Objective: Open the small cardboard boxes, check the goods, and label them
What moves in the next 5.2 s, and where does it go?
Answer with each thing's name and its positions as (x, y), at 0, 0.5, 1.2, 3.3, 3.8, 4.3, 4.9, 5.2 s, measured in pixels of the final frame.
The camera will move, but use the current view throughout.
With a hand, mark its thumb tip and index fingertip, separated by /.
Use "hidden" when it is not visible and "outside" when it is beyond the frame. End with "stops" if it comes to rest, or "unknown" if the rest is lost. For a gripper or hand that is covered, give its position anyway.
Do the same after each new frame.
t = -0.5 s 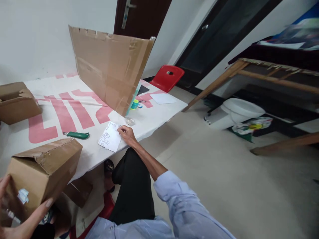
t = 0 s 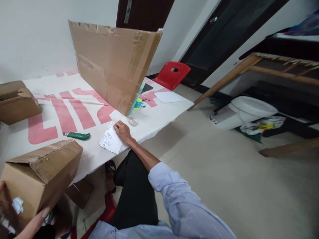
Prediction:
small taped cardboard box: hidden hidden (42, 188) (47, 181) (49, 183) (44, 181) (48, 170) (53, 170)
right hand: (115, 126)/(114, 129) (114, 129)/(114, 132) (79, 157)/(74, 154) (115, 129)/(114, 131) (83, 153)/(79, 150) (35, 207)/(42, 202) (33, 197)/(43, 194) (50, 186)/(54, 185)

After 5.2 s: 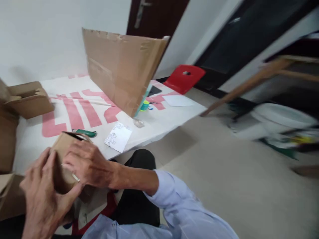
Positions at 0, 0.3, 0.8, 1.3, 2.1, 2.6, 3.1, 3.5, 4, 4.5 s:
small taped cardboard box: (67, 153) (75, 154) (73, 157) (68, 160) (72, 159) (98, 163) (81, 163) (61, 171) (66, 174) (62, 176)
green utility knife: (85, 133) (85, 133) (85, 133) (85, 133) (85, 133) (85, 133) (85, 133) (85, 133) (87, 141) (78, 128)
left hand: (78, 175)/(60, 147) (81, 176)/(65, 148) (80, 178)/(61, 150) (71, 177)/(50, 149) (71, 181)/(53, 150) (86, 199)/(61, 168) (69, 189)/(47, 166) (50, 190)/(37, 180) (56, 199)/(35, 193) (51, 200)/(36, 190)
right hand: (64, 164)/(67, 165) (72, 160)/(71, 167) (77, 152)/(75, 158) (128, 128)/(128, 131) (123, 133)/(124, 136) (118, 134)/(115, 133) (98, 146)/(94, 140) (82, 147)/(77, 141) (94, 143)/(95, 142) (83, 134)/(88, 138)

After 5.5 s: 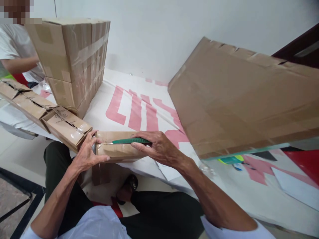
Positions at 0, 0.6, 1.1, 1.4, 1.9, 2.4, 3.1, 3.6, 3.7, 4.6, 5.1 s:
small taped cardboard box: (120, 147) (119, 145) (120, 142) (119, 144) (117, 144) (118, 144) (120, 148) (119, 148) (119, 148) (123, 150) (129, 148)
green utility knife: (127, 141) (123, 140) (155, 130) (148, 133) hidden hidden hidden hidden hidden hidden hidden
blue snack packet: hidden hidden hidden hidden hidden hidden (121, 148) (121, 148) (121, 148) (112, 147) (136, 125)
left hand: (107, 158)/(103, 145) (108, 159)/(104, 141) (105, 157)/(100, 139) (107, 157)/(101, 146) (102, 144)/(105, 138) (103, 140)/(106, 134) (106, 136)/(107, 135) (104, 125)/(103, 126) (106, 127)/(105, 126) (105, 134)/(111, 126) (112, 125)/(113, 104)
right hand: (133, 142)/(129, 142) (128, 141)/(130, 141) (157, 134)/(160, 134) (149, 134)/(149, 135) (131, 148)/(129, 142) (126, 155)/(123, 142) (134, 159)/(128, 162) (126, 156)/(123, 157) (121, 152)/(119, 150) (121, 144)/(120, 147) (140, 121)/(138, 123)

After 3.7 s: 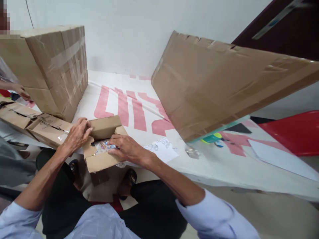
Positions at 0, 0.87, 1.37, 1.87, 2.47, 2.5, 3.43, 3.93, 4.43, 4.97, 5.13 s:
small taped cardboard box: (105, 146) (110, 148) (110, 144) (110, 144) (110, 144) (110, 144) (113, 130) (102, 97) (98, 93) stops
small cardboard box with torn flaps: (49, 129) (49, 129) (49, 129) (49, 129) (49, 129) (49, 129) (49, 129) (49, 129) (49, 129) (88, 139) (92, 140)
green utility knife: hidden hidden hidden hidden hidden hidden hidden (128, 135) (120, 133) (119, 135) (128, 133)
blue snack packet: (104, 146) (100, 147) (112, 122) (100, 101) (101, 101) (101, 101) hidden hidden hidden hidden hidden
left hand: (90, 129)/(90, 128) (92, 135)/(97, 127) (94, 126)/(93, 107) (91, 98)/(84, 101) (93, 101)/(86, 106) (93, 102)/(86, 106) (103, 135)/(106, 136) (99, 100)/(99, 100) (65, 117)/(79, 104) (81, 148)/(88, 120) (80, 152)/(77, 116)
right hand: (108, 150)/(106, 148) (109, 142)/(110, 145) (117, 118)/(118, 121) (118, 102)/(112, 98) (110, 99)/(111, 100) (110, 98)/(111, 100) unknown

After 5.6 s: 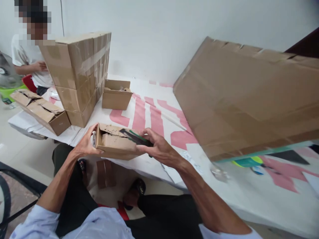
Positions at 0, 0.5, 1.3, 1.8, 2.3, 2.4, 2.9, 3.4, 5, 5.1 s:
small cardboard box with torn flaps: (119, 141) (120, 143) (112, 141) (112, 142) (112, 140) (113, 140) (112, 141) (114, 141) (120, 145) (118, 144)
green utility knife: (136, 137) (123, 133) (144, 135) (143, 134) (146, 146) stops
left hand: (104, 152)/(99, 122) (107, 154)/(102, 123) (97, 153)/(94, 137) (97, 150)/(91, 140) (98, 150)/(97, 142) (99, 151)/(99, 141) (98, 133)/(100, 129) (103, 130)/(102, 133) (114, 162)/(104, 128) (114, 162)/(102, 129)
right hand: (136, 144)/(137, 140) (128, 135)/(128, 135) (144, 137)/(144, 140) (148, 132)/(150, 133) (140, 134)/(139, 136) (139, 130)/(136, 129) (126, 137)/(128, 133) (135, 129)/(134, 132) (220, 164)/(213, 164) (213, 152)/(205, 151)

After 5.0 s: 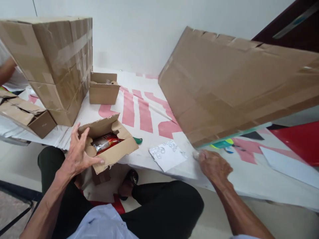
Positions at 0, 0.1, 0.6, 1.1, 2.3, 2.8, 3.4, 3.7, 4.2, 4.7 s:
small cardboard box with torn flaps: (109, 143) (107, 143) (110, 142) (109, 143) (107, 143) (107, 143) (110, 131) (106, 115) (105, 96) (106, 89)
green utility knife: (138, 141) (138, 141) (138, 141) (138, 141) (138, 141) (138, 141) (138, 141) (138, 141) (134, 133) (134, 134)
red snack packet: (107, 142) (107, 142) (104, 143) (110, 128) (102, 117) (144, 91) (106, 102) hidden hidden hidden
left hand: (104, 162)/(91, 128) (104, 162)/(88, 129) (101, 157)/(92, 124) (98, 148)/(89, 119) (94, 115)/(89, 117) (83, 136)/(78, 135) (115, 143)/(113, 149) (111, 127)/(108, 132) (111, 104)/(109, 109) unknown
right hand: (201, 150)/(194, 150) (195, 140)/(188, 140) (109, 144)/(104, 143) (117, 121)/(118, 127) unknown

